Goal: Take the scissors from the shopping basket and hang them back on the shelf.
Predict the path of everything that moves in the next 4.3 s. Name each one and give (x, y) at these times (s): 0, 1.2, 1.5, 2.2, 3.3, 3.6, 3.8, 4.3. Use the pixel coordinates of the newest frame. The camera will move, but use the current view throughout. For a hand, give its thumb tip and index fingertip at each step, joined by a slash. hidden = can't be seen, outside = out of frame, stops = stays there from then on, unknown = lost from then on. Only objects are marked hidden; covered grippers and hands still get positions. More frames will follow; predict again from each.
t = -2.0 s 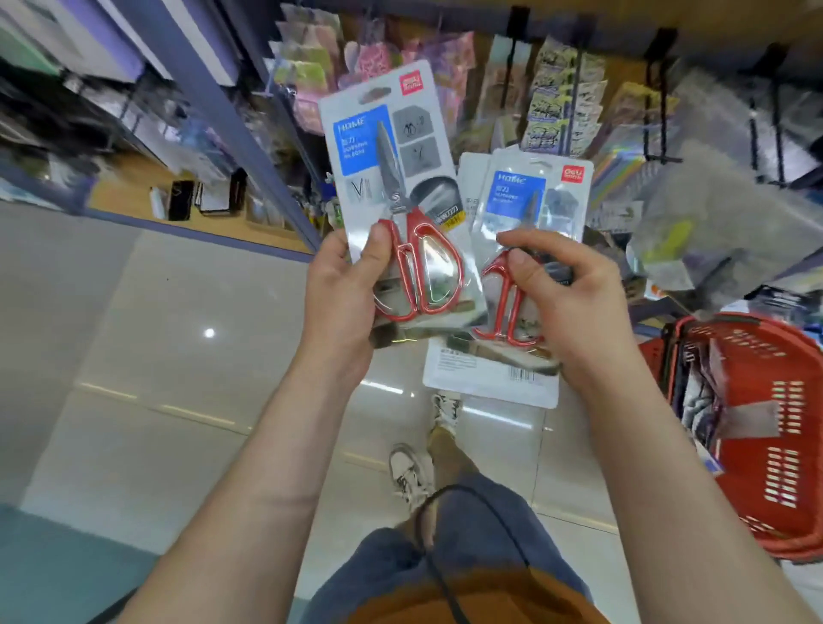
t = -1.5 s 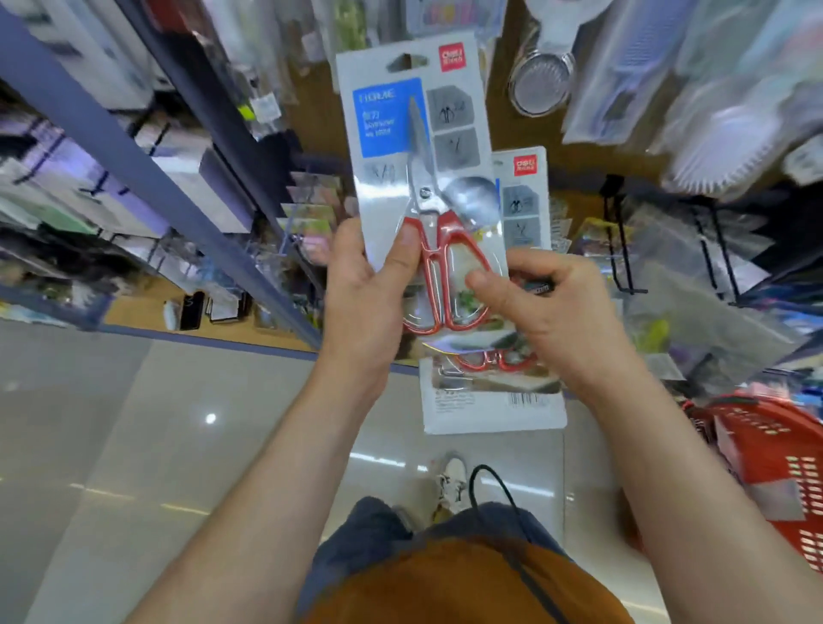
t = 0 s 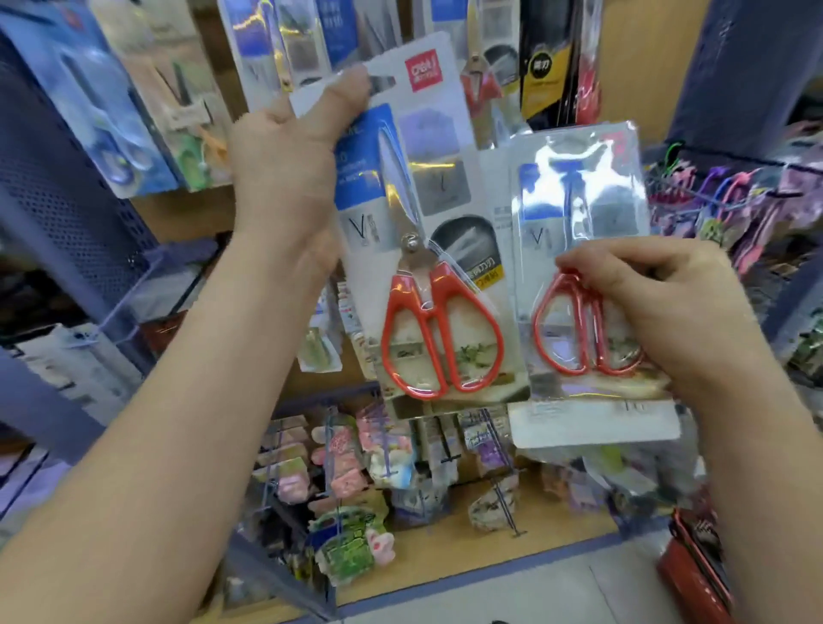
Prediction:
red-handled Deli scissors pack: (414, 238) (385, 146) (274, 84) (287, 112) (291, 92) stops
red-handled Deli scissors pack: (581, 264) (495, 119) (450, 124) (430, 114) (456, 145) (478, 125) (499, 122) (601, 82)
red-handled Deli scissors pack with white back: (585, 418) (529, 241) (441, 232) (416, 226) (462, 271) (478, 258) (499, 252) (573, 205)
Aihao 210mm scissors pack with red and gold card: hidden hidden hidden hidden hidden (568, 148) (582, 147) (740, 22)
left hand: (370, 59)/(365, 97) outside outside outside (420, 143)/(445, 160) (440, 126)/(466, 124) (460, 110)/(459, 50) (568, 62)/(620, 28)
right hand: (574, 250)/(563, 250) (455, 159)/(453, 131) (423, 131)/(424, 117) (407, 127)/(404, 110) (515, 153)/(476, 163) (580, 168)/(563, 157) (632, 124)/(618, 126) (796, 4)/outside

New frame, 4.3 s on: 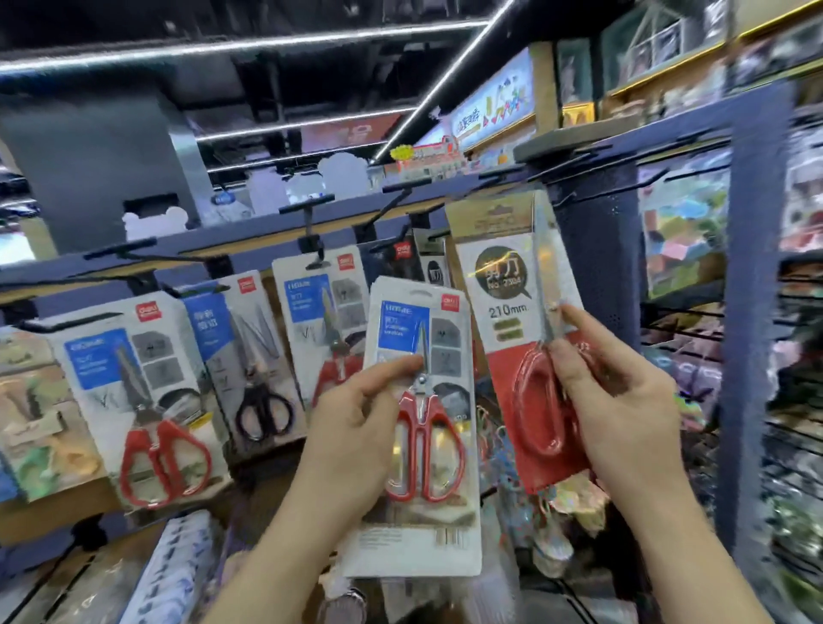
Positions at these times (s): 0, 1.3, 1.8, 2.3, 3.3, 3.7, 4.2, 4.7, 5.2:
red-handled Deli scissors pack: (422, 399) (445, 413) (451, 413) (441, 412) (379, 408) (380, 402) (368, 412) (352, 440) (325, 463)
red-handled Deli scissors pack with white back: (411, 543) (435, 487) (436, 489) (428, 488) (377, 535) (400, 531) (383, 553) (389, 590) outside
Aihao 210mm scissors pack with red and gold card: (527, 341) (513, 346) (515, 344) (509, 351) (449, 315) stops
left hand: (390, 381)/(426, 357) (482, 321)/(486, 347) (494, 336)/(494, 338) (482, 332)/(486, 342) (374, 376)/(373, 352) (358, 373)/(332, 328) (328, 363)/(312, 347) (325, 330)/(319, 314) (273, 349)/(265, 360)
right hand: (556, 344)/(561, 307) (521, 339)/(548, 272) (485, 191)/(486, 204) (481, 232)/(485, 214) (451, 275)/(491, 259) (405, 401)/(386, 389) (411, 397)/(380, 395) (381, 468)/(364, 423) (392, 476)/(356, 500)

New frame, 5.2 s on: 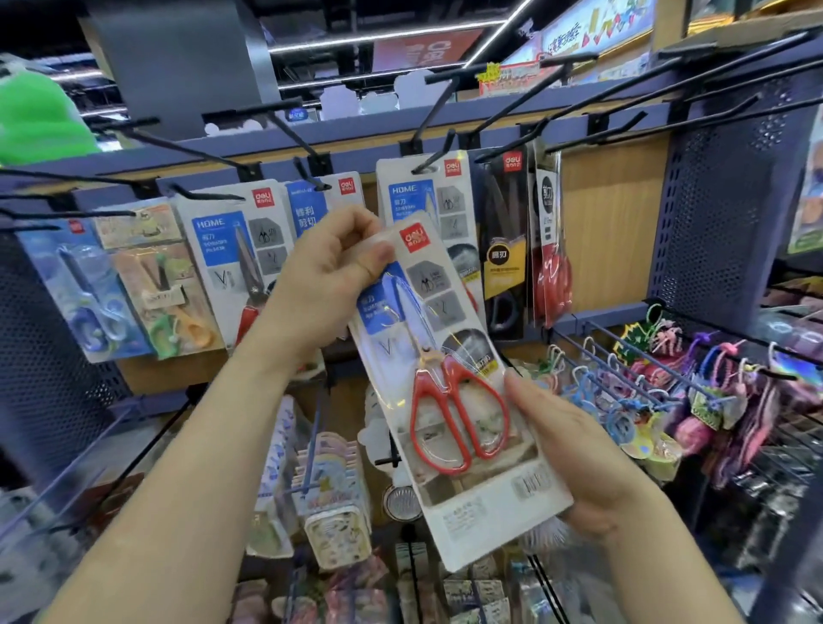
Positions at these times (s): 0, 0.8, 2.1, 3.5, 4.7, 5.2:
red-handled Deli scissors pack: (433, 358) (287, 395) (5, 430) (265, 376) (467, 271) (438, 258)
red-handled Deli scissors pack: hidden hidden (226, 312) (318, 358) hidden hidden
red-handled Deli scissors pack with white back: (495, 508) (352, 545) (306, 474) (289, 514) (486, 433) (580, 325)
left hand: (390, 242)/(384, 250) (209, 250)/(219, 264) outside/(35, 265) (208, 251)/(213, 248) (439, 165)/(420, 123) (418, 249)/(422, 203)
right hand: (497, 381)/(460, 396) (320, 432)/(319, 461) (290, 347)/(265, 360) (220, 457)/(275, 423) (497, 338)/(473, 355) (574, 360)/(617, 288)

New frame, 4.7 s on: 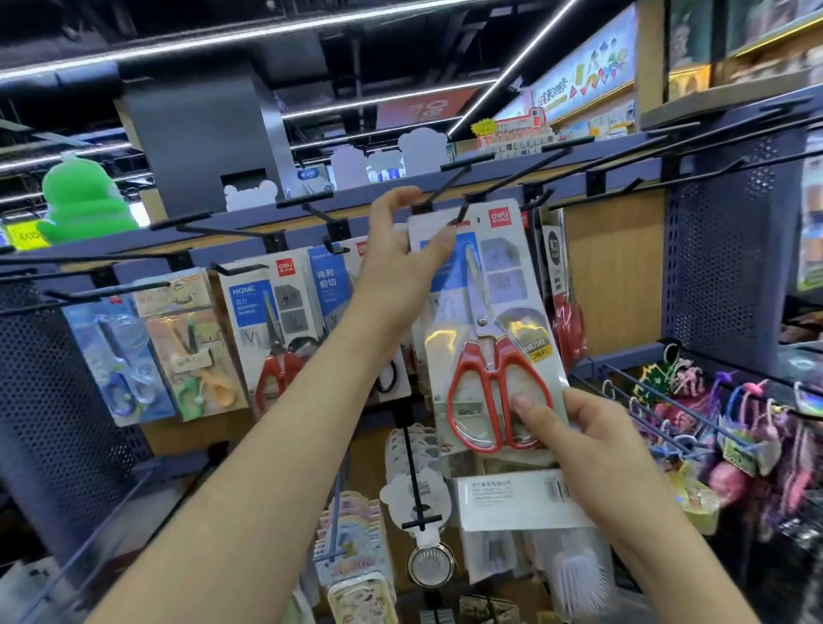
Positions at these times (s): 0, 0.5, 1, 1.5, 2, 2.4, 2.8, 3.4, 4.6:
red-handled Deli scissors pack: (486, 332) (453, 313) (451, 258) (451, 258) hidden hidden hidden hidden hidden
red-handled Deli scissors pack with white back: (517, 495) (600, 377) (460, 361) (460, 391) (476, 321) (477, 316) (467, 314) (448, 315) hidden
left hand: (453, 234)/(434, 199) (434, 304)/(436, 262) (440, 326)/(446, 313) (409, 279)/(409, 275) (469, 201)/(471, 190) (473, 177)/(475, 204) (461, 314)/(446, 245) (427, 315)/(420, 268) outside
right hand: (521, 398)/(497, 413) (597, 413)/(632, 341) (482, 461)/(499, 378) (513, 452)/(515, 445) (505, 397)/(501, 392) (510, 401)/(500, 388) (498, 366)/(499, 347) (489, 375)/(494, 353) unknown

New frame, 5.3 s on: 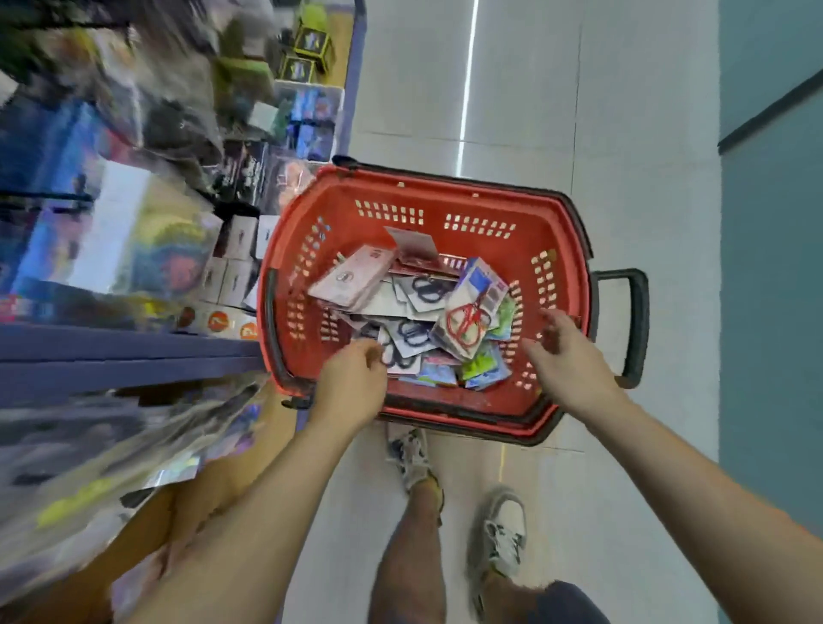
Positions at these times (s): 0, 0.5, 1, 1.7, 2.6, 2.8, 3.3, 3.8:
black scissors pack with blue and yellow label: (396, 360) (398, 353) (413, 343) (389, 308) (255, 206) (229, 194) hidden hidden
navy scissors pack with blue and white card: (411, 335) (418, 339) (419, 324) (415, 266) (440, 148) (409, 76) hidden hidden
red-handled Deli scissors pack: (471, 309) (469, 307) (477, 300) (457, 285) (347, 93) outside hidden hidden
left hand: (374, 362)/(382, 348) (412, 323)/(392, 337) (409, 320)/(404, 330) (382, 285)/(380, 281) (219, 209)/(232, 202) (239, 177)/(213, 190) unknown
right hand: (521, 340)/(536, 312) (447, 318)/(472, 317) (460, 305)/(481, 286) (453, 296)/(442, 275) (442, 161)/(429, 124) (384, 99)/outside unknown

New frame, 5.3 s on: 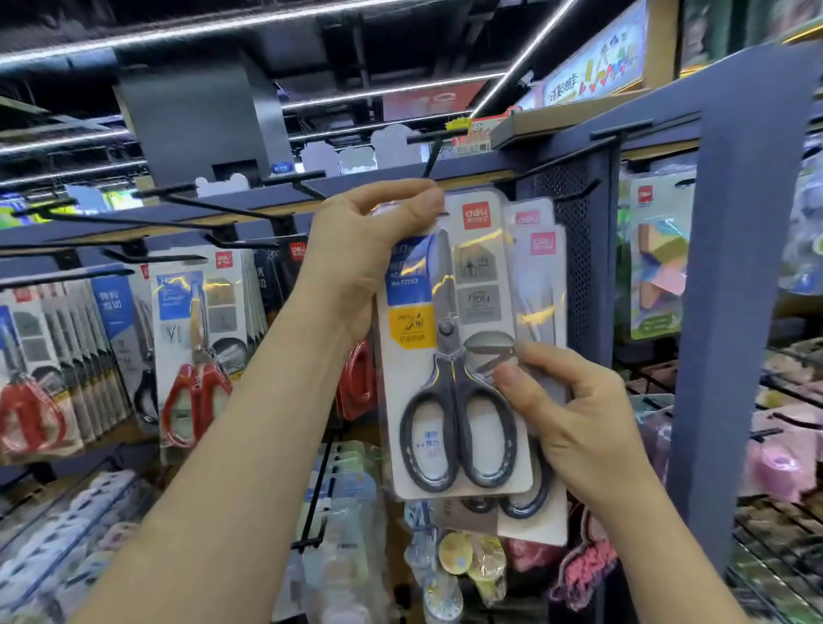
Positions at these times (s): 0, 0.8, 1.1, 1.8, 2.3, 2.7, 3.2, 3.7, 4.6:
black scissors pack with blue and yellow label: (450, 345) (453, 337) (432, 316) (421, 268) stops
navy scissors pack with blue and white card: (538, 373) (525, 377) (531, 375) (517, 412) (409, 405) (316, 458) (363, 371) (548, 331) (565, 325)
red-handled Deli scissors pack: (530, 214) (515, 243) (539, 246) (517, 273) (484, 382) (399, 454) (439, 554) (563, 528) (618, 519)
left hand: (440, 206)/(438, 198) (438, 280)/(394, 232) (397, 317)/(379, 268) (507, 393)/(486, 360) (374, 398)/(382, 407) (280, 390)/(269, 369) (313, 247)/(311, 232) (553, 195)/(553, 208) (525, 331)/(539, 279)
right hand: (484, 369)/(492, 360) (502, 338)/(479, 347) (509, 363)/(511, 354) (499, 395)/(569, 311) (440, 429)/(427, 399) (367, 492)/(353, 460) (417, 540)/(407, 504) (562, 471)/(551, 497) (592, 476)/(595, 484)

